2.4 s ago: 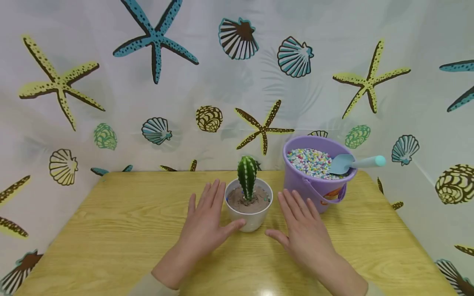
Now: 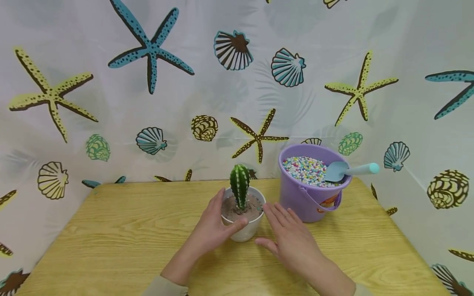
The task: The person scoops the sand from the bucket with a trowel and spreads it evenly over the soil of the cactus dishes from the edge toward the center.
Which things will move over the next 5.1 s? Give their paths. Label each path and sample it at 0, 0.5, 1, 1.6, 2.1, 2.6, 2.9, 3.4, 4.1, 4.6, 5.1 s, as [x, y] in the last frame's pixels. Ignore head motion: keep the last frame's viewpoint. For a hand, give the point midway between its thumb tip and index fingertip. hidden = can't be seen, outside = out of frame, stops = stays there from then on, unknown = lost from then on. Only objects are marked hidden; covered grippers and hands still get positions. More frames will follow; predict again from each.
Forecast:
light blue plastic trowel: [349, 171] [349, 171] [349, 171] [349, 171] [349, 171] [349, 171] [349, 171] [346, 174] [345, 173] [343, 174] [338, 177]
right hand: [245, 214] [248, 212] [257, 206] [285, 182] [303, 171] [319, 165] [323, 163] [330, 165] [334, 171] stops

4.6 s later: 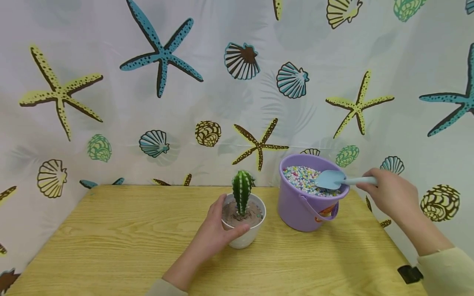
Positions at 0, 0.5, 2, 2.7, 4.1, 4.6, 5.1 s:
light blue plastic trowel: [345, 181] [340, 184] [324, 180] [321, 179] [320, 178] [324, 176] [327, 177]
right hand: [335, 181] [332, 182] [314, 181] [307, 181] [305, 179] [310, 178] [312, 177]

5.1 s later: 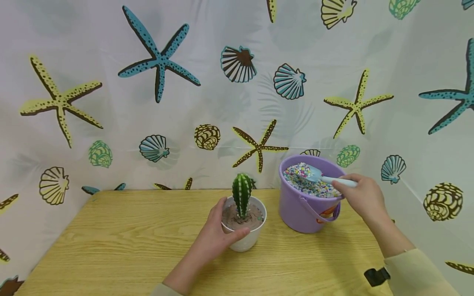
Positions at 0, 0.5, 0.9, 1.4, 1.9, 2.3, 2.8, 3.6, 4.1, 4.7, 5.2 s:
light blue plastic trowel: [323, 178] [324, 179] [326, 180] [323, 183] [317, 187] [311, 193] [304, 197] [296, 204] [291, 207] [286, 210] [283, 212]
right hand: [312, 178] [314, 178] [316, 180] [314, 182] [309, 186] [306, 190] [299, 195] [291, 202] [287, 204] [282, 206] [280, 208]

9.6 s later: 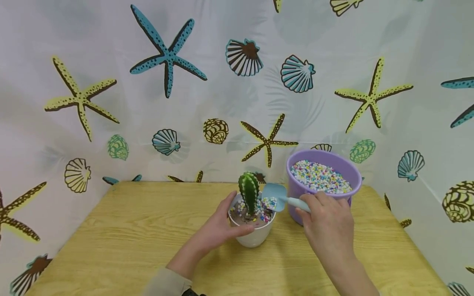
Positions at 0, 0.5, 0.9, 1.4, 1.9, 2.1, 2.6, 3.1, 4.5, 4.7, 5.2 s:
light blue plastic trowel: [286, 200] [285, 199] [283, 199] [281, 199] [281, 199] [281, 199] [286, 196] [302, 188] [350, 169] [352, 169] [356, 170]
right hand: [280, 200] [280, 200] [279, 199] [277, 198] [276, 197] [277, 198] [282, 195] [299, 190] [341, 170] stops

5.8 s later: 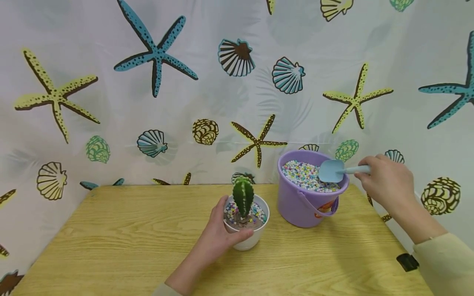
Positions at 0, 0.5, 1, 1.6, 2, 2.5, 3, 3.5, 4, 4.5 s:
light blue plastic trowel: [345, 171] [344, 171] [343, 173] [339, 177] [335, 178] [330, 180] stops
right hand: [333, 170] [332, 170] [330, 172] [327, 174] [323, 176] [317, 177] stops

